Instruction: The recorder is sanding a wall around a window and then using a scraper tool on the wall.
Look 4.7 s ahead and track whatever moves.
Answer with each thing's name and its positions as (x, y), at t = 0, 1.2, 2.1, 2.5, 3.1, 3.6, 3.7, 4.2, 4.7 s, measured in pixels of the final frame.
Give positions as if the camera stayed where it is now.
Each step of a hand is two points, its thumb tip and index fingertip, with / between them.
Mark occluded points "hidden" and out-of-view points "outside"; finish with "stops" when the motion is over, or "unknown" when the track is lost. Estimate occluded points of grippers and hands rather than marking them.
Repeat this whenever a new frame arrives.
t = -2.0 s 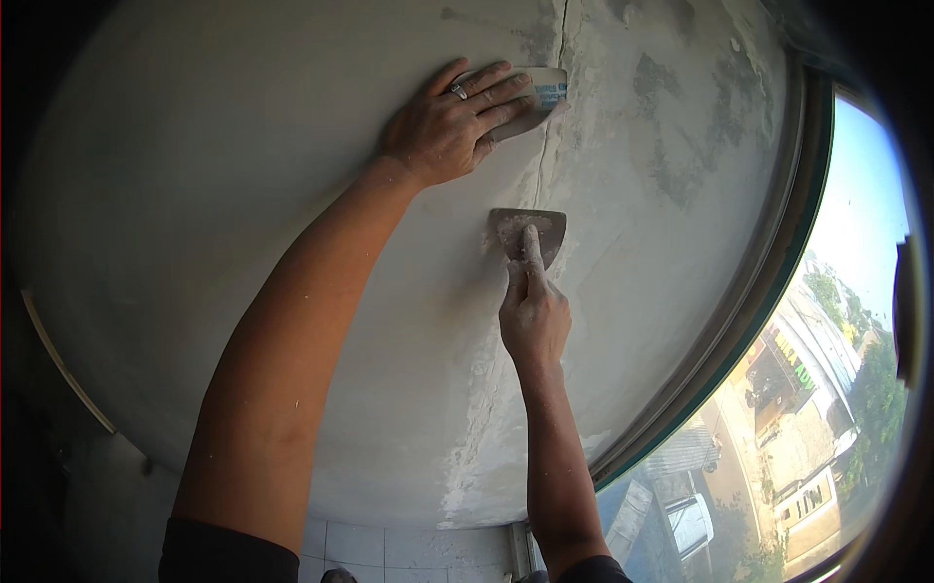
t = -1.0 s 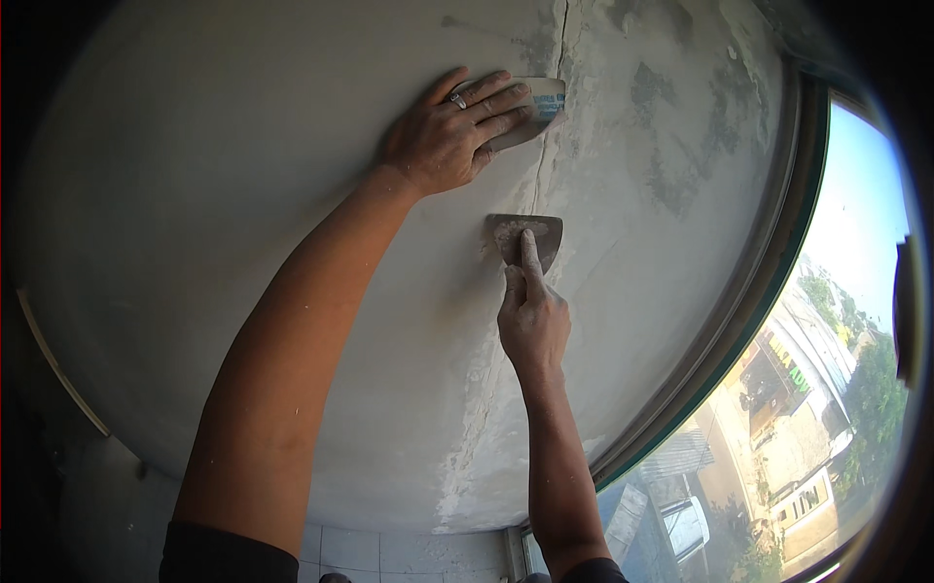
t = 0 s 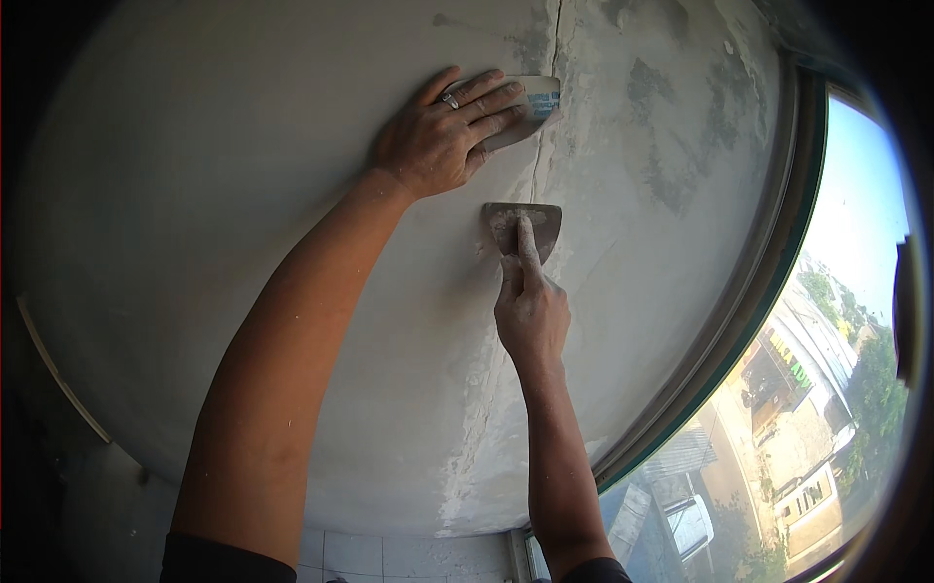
metal scraper: (521, 236) (530, 202) (531, 203) (545, 155) (503, 353) (511, 304) (507, 323) (502, 355) (506, 324)
sandpaper sheet with blue print: (511, 108) (508, 113) (511, 112) (517, 95) (522, 137) (523, 142) (525, 145) hidden hidden
left hand: (484, 150)/(523, 116) (486, 150)/(524, 119) (500, 146)/(520, 119) (502, 132)/(519, 101) (495, 173)/(531, 140) stops
right hand: (512, 264)/(526, 223) (520, 237)/(532, 196) (527, 225)/(539, 186) (534, 195)/(546, 155) (489, 373)/(505, 341) (493, 345)/(509, 305) (495, 355)/(510, 316) (491, 371)/(505, 337) (494, 347)/(508, 309)

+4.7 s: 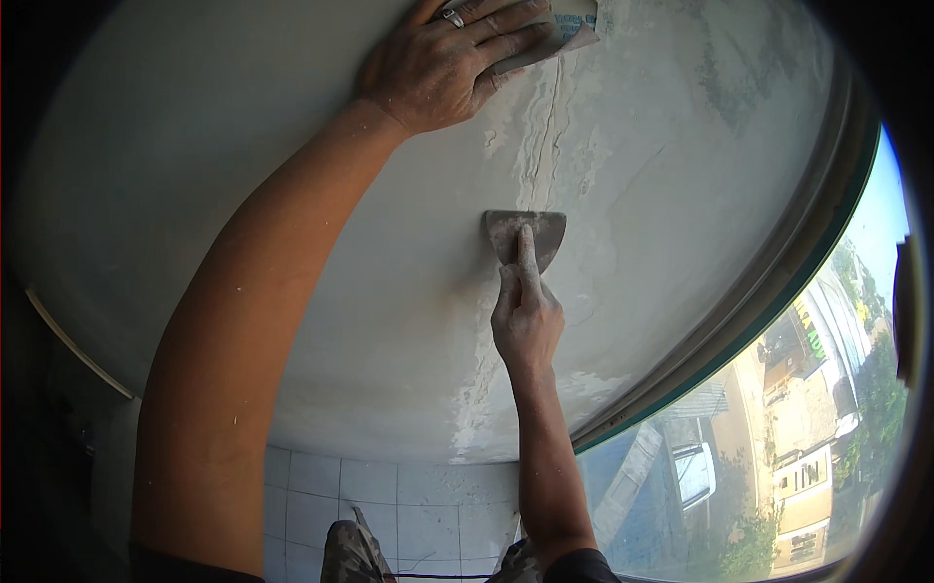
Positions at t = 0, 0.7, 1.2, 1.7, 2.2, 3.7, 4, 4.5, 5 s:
metal scraper: (524, 242) (532, 201) (522, 240) (518, 213) (542, 142) (554, 417) (517, 442) (519, 362) (505, 456)
sandpaper sheet with blue print: hidden (539, 25) (538, 28) (532, 26) (546, 20) (549, 48) (426, 376) outside (434, 391)
right hand: (509, 268)/(526, 224) (519, 235)/(540, 187) (507, 265)/(525, 222) (507, 245)/(528, 197) (519, 189)/(544, 139) (541, 438)/(559, 409) (514, 466)/(530, 438) (506, 396)/(524, 358) (500, 477)/(512, 451)

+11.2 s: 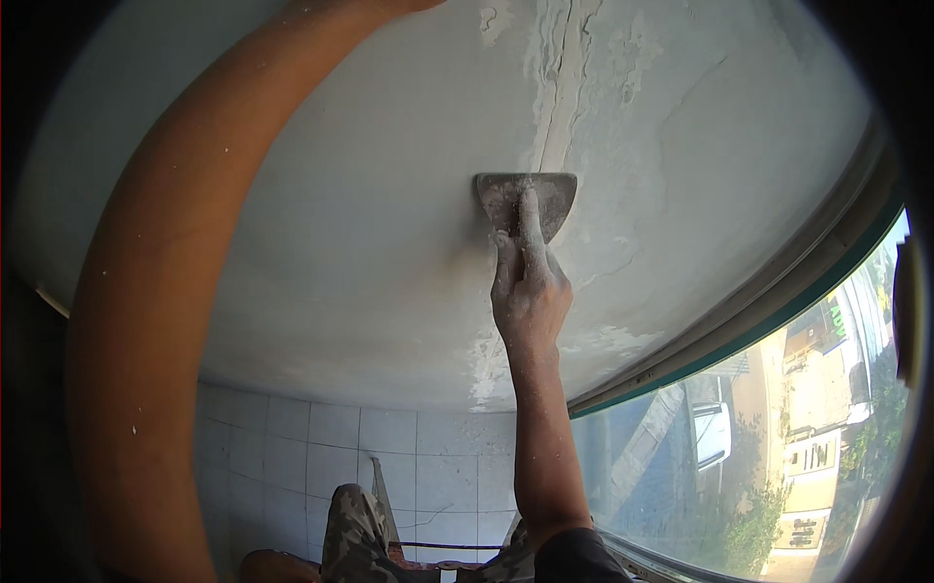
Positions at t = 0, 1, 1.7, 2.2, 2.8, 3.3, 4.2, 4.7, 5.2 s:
metal scraper: (525, 208) (549, 184) (557, 347) (553, 245) (543, 222) stops
right hand: (510, 237)/(536, 191) (525, 209)/(551, 159) (559, 357)/(559, 350) (527, 270)/(574, 229) (520, 247)/(559, 206) (517, 249)/(557, 208) (516, 247)/(557, 202) (520, 243)/(560, 197) (514, 235)/(553, 189)

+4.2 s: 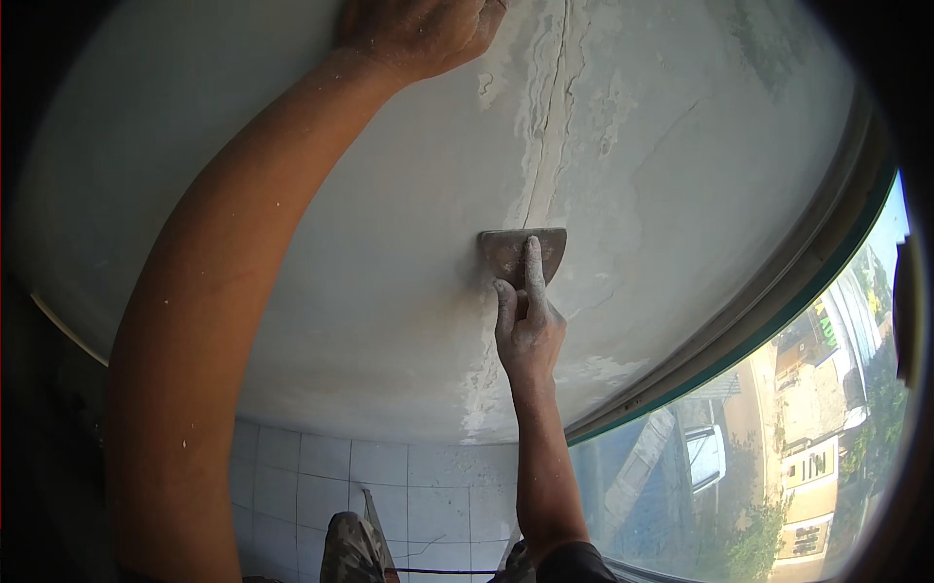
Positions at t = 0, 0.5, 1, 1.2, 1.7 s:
metal scraper: (522, 259) (523, 256) (522, 256) (520, 261) (511, 213)
right hand: (497, 285)/(534, 242) (501, 281)/(537, 238) (495, 274)/(530, 231) (493, 275)/(529, 230) (485, 252)/(524, 200)

